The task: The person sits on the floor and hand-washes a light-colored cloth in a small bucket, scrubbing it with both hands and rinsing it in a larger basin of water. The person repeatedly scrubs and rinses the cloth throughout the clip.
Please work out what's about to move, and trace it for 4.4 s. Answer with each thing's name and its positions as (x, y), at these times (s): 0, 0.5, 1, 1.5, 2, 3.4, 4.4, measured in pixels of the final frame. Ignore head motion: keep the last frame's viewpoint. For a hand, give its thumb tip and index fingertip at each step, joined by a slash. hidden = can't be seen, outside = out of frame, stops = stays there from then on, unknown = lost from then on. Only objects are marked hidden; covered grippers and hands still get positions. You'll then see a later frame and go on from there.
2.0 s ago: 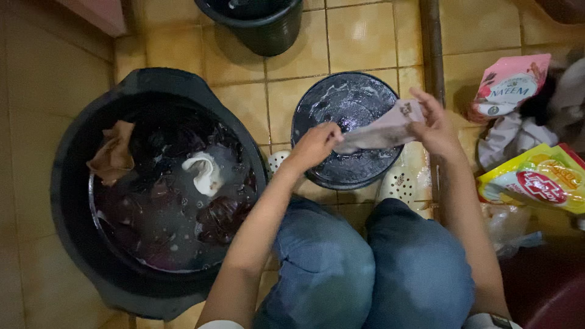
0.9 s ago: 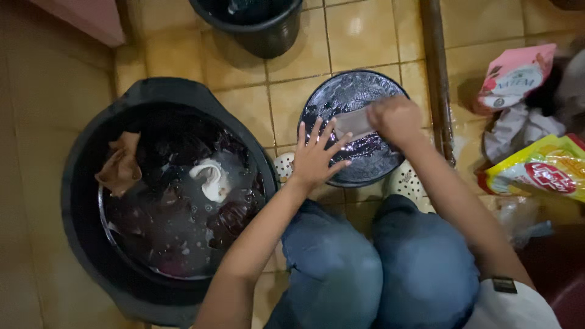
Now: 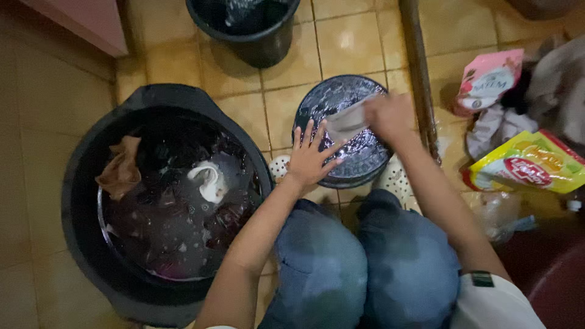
light greyish-pink sock: (349, 120) (350, 125) (339, 125) (339, 118) (340, 113) (367, 119) (339, 135)
left hand: (341, 161)/(346, 139) (342, 172)/(343, 148) (341, 171)/(337, 138) (343, 174)/(338, 140) (345, 175)/(336, 147) (340, 143)/(330, 128) (342, 160)/(339, 148)
right hand: (366, 113)/(369, 109) (368, 101)/(373, 105) (345, 125)/(351, 120) (338, 132)/(341, 127) (325, 134)/(335, 135) (415, 99)/(414, 111) (342, 152)/(344, 151)

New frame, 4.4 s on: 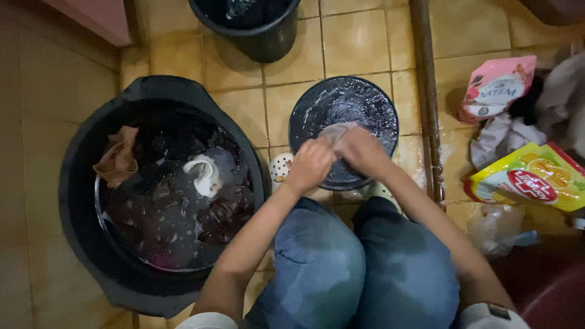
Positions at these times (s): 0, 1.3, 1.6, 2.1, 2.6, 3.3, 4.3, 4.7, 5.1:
light greyish-pink sock: (336, 134) (357, 128) (347, 134) (333, 129) (372, 119) (360, 134) (333, 135) (356, 130) (355, 139)
left hand: (338, 159)/(336, 147) (340, 174)/(347, 155) (337, 177)/(346, 156) (341, 176)/(345, 155) (336, 155)/(336, 147) (315, 130)/(316, 129) (340, 176)/(337, 151) (337, 174)/(339, 149) (326, 161)/(329, 153)
right hand: (339, 151)/(341, 150) (380, 118)/(381, 110) (370, 136)/(366, 133) (334, 139)/(334, 134) (417, 101)/(410, 103) (397, 126)/(401, 124) (339, 119)/(346, 121) (390, 115)/(398, 114) (388, 148)/(393, 143)

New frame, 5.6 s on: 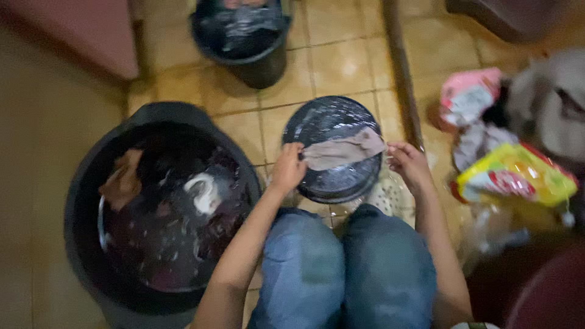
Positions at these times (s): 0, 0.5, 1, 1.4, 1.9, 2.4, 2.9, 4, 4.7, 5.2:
light greyish-pink sock: (344, 151) (326, 151) (361, 143) (361, 143) (361, 143) (361, 143) (363, 150) (342, 146) (327, 153) (328, 146)
yellow Lifebuoy soap pouch: (514, 177) (505, 159) (461, 142) (410, 177) (391, 190) (375, 188) (442, 184) (501, 173) stops
left hand: (303, 161)/(302, 146) (310, 164)/(310, 148) (409, 179)/(396, 120) (397, 178)/(390, 170) (380, 170)/(371, 174) (359, 161)/(359, 168) (329, 157)/(327, 158) (324, 185)/(326, 165) stops
right hand: (394, 151)/(391, 148) (521, 165)/(554, 166) (497, 163)/(496, 151) (470, 171)/(464, 161) (388, 171)/(399, 181) (364, 166)/(364, 174) (471, 181)/(482, 180) (363, 132)/(371, 125) (324, 164)/(330, 162) (321, 164)/(321, 156)

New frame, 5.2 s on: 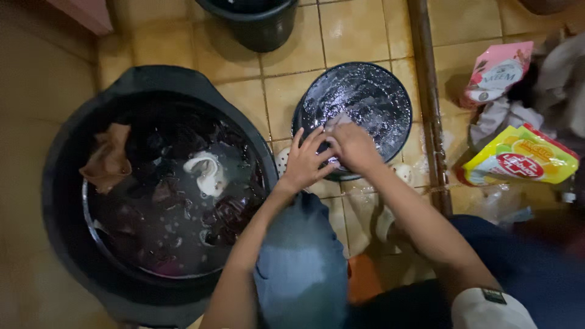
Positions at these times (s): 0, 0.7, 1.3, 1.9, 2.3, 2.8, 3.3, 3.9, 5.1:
light greyish-pink sock: (338, 124) (350, 124) (345, 125) (347, 132) (336, 133) (337, 132) (328, 133) (335, 128) (310, 135)
left hand: (336, 167)/(337, 150) (336, 172)/(338, 149) (337, 172)/(338, 148) (331, 171)/(332, 152) (331, 168)/(330, 151) (330, 164)/(328, 150) (323, 164)/(324, 148) (322, 166)/(321, 150) (317, 163)/(320, 150)
right hand: (333, 145)/(333, 136) (358, 95)/(368, 95) (347, 97)/(353, 88) (362, 129)/(375, 114) (343, 151)/(339, 144) (344, 134)/(348, 133) (340, 141)/(341, 136) (346, 110)/(347, 106) (309, 134)/(310, 130)

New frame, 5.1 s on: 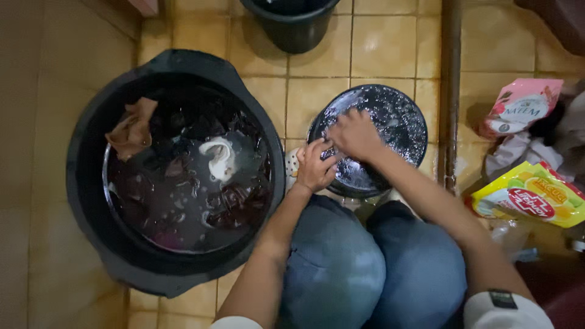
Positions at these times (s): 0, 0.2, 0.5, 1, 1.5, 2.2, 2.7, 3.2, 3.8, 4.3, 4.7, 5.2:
light greyish-pink sock: (333, 140) (349, 135) (341, 148) (342, 152) (344, 149) (369, 128) (353, 124) (342, 125) (351, 126) (351, 123) (342, 129) (340, 125)
left hand: (335, 168)/(341, 155) (336, 169)/(342, 156) (334, 169)/(342, 157) (338, 170)/(343, 157) (338, 171)/(340, 158) (342, 152)/(340, 143) (342, 136)/(316, 120) (343, 134)/(316, 116) (344, 129)/(319, 111) (341, 130)/(320, 110) (340, 131)/(319, 110) (340, 131)/(330, 122)
right hand: (333, 138)/(334, 134) (358, 110)/(359, 108) (335, 142)/(334, 140) (338, 146)/(338, 142) (342, 143)/(342, 139) (391, 130)/(402, 125) (363, 123)/(362, 120) (341, 126)/(340, 124) (346, 114)/(347, 108) (351, 113)/(352, 110) (344, 124)/(343, 120) (341, 126)/(343, 123)

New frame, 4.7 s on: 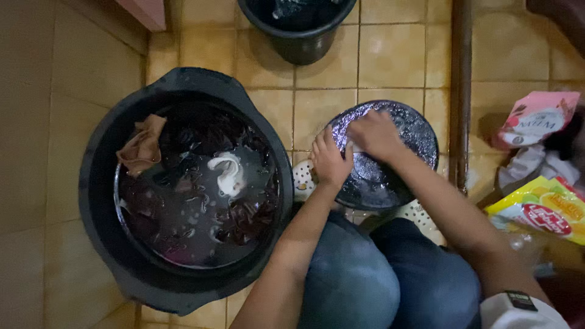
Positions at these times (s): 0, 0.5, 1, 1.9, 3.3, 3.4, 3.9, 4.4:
light greyish-pink sock: (352, 143) (350, 139) (361, 138) (363, 130) (376, 145) (366, 149) (369, 143) (366, 141)
left hand: (350, 145)/(328, 124) (349, 146)/(340, 136) (349, 146)/(343, 143) (349, 146)/(344, 144) (380, 190)/(377, 160) (380, 194)/(374, 166) (375, 179)/(366, 160) (369, 174)/(362, 163)
right hand: (353, 138)/(352, 133) (351, 140)/(353, 137) (366, 141)/(365, 139) (370, 117)/(372, 115) (393, 136)/(396, 133) (372, 164)/(373, 157) (371, 156)/(373, 153) (371, 156)/(371, 151)

